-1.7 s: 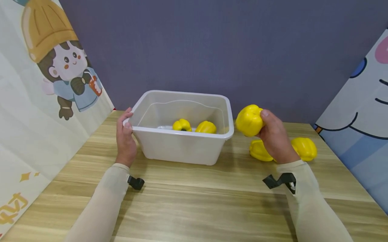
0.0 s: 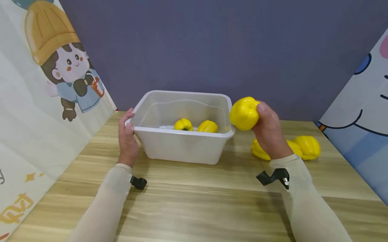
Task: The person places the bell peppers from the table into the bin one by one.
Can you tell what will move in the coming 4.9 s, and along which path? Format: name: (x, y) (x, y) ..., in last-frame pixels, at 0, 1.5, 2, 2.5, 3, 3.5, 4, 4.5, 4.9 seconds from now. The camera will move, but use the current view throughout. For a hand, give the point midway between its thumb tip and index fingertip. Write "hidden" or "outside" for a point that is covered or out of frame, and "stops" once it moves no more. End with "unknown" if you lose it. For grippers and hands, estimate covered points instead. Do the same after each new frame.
yellow bell pepper: (244, 114) (224, 99) (220, 99) (215, 96) (212, 95) (210, 95) (207, 94) stops
right hand: (254, 104) (230, 84) (222, 85) (216, 81) (214, 81) (211, 83) (207, 82) (205, 84) (205, 85)

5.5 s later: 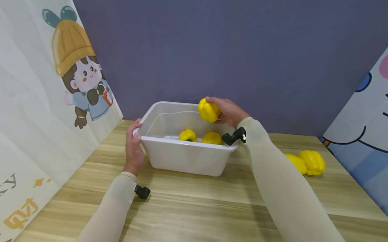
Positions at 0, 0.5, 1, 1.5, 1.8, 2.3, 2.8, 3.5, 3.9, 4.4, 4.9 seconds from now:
yellow bell pepper: (209, 110) (207, 114) (206, 116) (206, 118) (206, 120) (204, 123) (203, 129) stops
right hand: (208, 102) (205, 106) (204, 109) (203, 113) (203, 114) (201, 117) (198, 124) stops

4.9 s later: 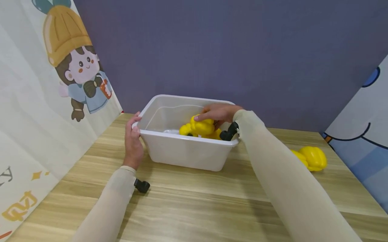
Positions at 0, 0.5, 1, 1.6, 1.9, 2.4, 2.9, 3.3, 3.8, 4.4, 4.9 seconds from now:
yellow bell pepper: (202, 125) (198, 124) (194, 126) (191, 129) (192, 130) (193, 130) (194, 132) hidden hidden hidden hidden
right hand: (199, 120) (193, 121) (188, 123) (185, 126) (186, 127) (187, 128) (188, 130) (189, 130) (188, 128) (193, 113) (198, 107)

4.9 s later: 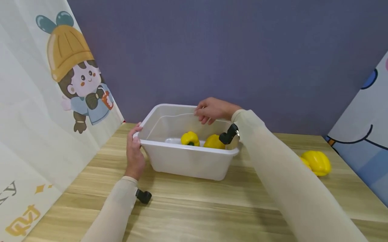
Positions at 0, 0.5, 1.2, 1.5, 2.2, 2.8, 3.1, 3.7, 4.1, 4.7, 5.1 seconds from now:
right hand: (196, 115) (204, 116) (210, 118) (212, 116) (225, 118) (238, 118) (242, 119) (258, 126) (262, 137) (270, 146) (275, 147)

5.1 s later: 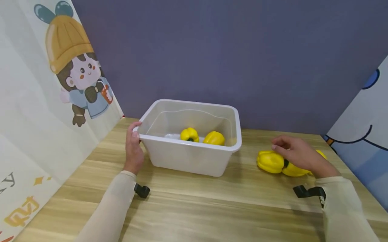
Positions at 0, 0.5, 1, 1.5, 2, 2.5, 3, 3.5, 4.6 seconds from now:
yellow bell pepper: (270, 162) (270, 162) (266, 163) (266, 162) (266, 163) (263, 164) (260, 165) (259, 164) (258, 161)
right hand: (274, 145) (273, 147) (267, 148) (266, 153) (263, 157) (260, 158) (258, 159) (258, 159) (255, 155)

